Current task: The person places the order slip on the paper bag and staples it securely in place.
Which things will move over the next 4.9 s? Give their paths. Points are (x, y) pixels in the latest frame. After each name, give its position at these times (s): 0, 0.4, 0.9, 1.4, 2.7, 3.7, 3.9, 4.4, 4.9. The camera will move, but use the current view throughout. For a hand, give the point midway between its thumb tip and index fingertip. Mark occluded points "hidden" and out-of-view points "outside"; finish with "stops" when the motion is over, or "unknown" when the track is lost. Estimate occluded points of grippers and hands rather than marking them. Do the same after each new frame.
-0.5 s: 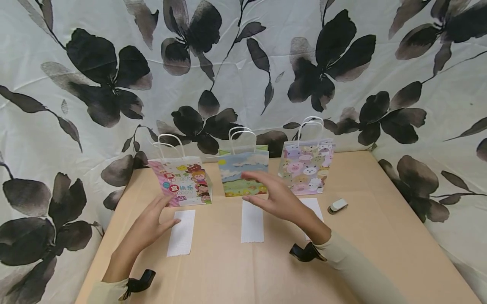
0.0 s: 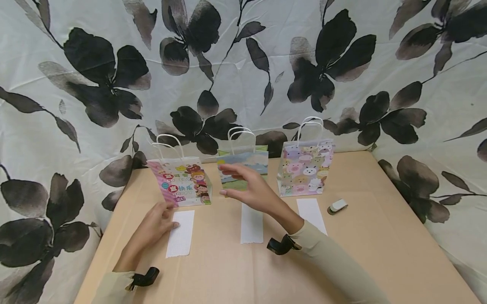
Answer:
white paper order slip: (180, 234) (180, 234) (180, 234) (181, 234) (181, 191) (181, 183) stops
left hand: (173, 214) (175, 216) (175, 218) (173, 218) (162, 183) (153, 169) (151, 164) (163, 169) (162, 169)
right hand: (218, 179) (206, 174) (196, 169) (187, 162) (181, 164) (179, 167) stops

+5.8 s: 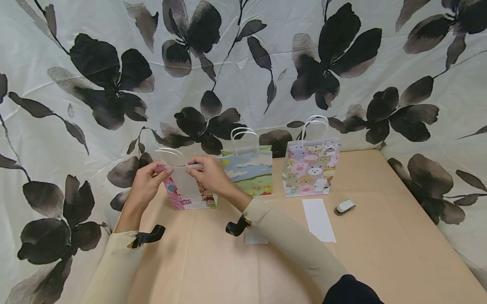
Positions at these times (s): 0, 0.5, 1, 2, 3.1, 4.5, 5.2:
right hand: (183, 168) (197, 167) (231, 181) (303, 189) (344, 202) (345, 210) (340, 206)

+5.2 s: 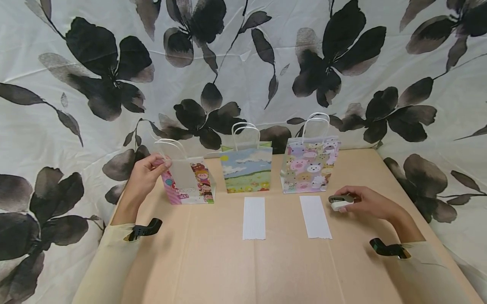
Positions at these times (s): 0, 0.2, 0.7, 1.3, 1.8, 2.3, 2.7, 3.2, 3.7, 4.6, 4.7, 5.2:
small white stapler: (341, 202) (338, 196) (326, 183) (308, 173) (294, 169) (273, 164) (260, 160) (244, 159) (219, 158) (196, 141) (192, 140) (179, 144)
right hand: (338, 204) (334, 198) (323, 185) (308, 174) (292, 168) (272, 163) (257, 156) (240, 157) (218, 157) (194, 135) (190, 136) (176, 140)

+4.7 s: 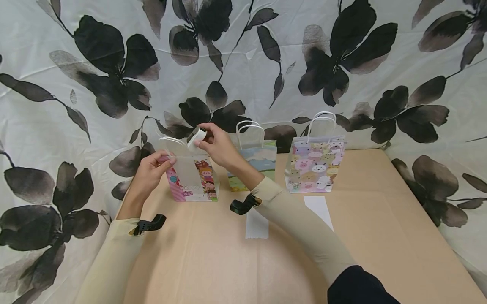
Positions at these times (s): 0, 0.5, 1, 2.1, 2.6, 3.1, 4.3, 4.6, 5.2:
small white stapler: (196, 139) (183, 143) (178, 144) (178, 147) (180, 146) (177, 146) (178, 152) stops
right hand: (195, 134) (181, 138) (176, 138) (174, 138) (176, 138) (177, 133) (178, 154) stops

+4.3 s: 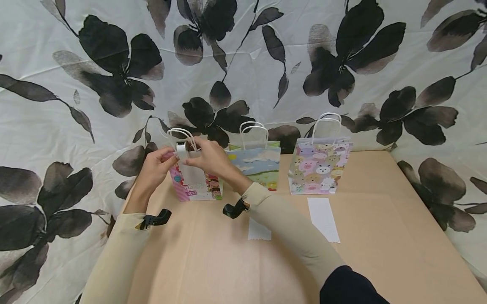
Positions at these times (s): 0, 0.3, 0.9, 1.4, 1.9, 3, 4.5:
right hand: (182, 154) (182, 156) (181, 155) (181, 156) (182, 157) (177, 142) (180, 146)

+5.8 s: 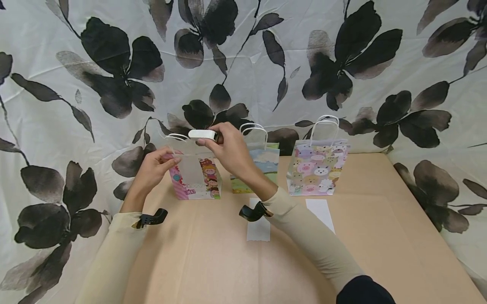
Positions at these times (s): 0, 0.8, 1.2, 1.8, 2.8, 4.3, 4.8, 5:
small white stapler: (202, 135) (226, 145) (246, 152) (292, 169) (340, 194) (345, 209) stops
left hand: (178, 157) (168, 155) (161, 155) (148, 161) (174, 179) (200, 189) (208, 191) (212, 193)
right hand: (202, 138) (226, 146) (247, 152) (295, 169) (345, 193) (348, 199) (328, 190) (321, 186)

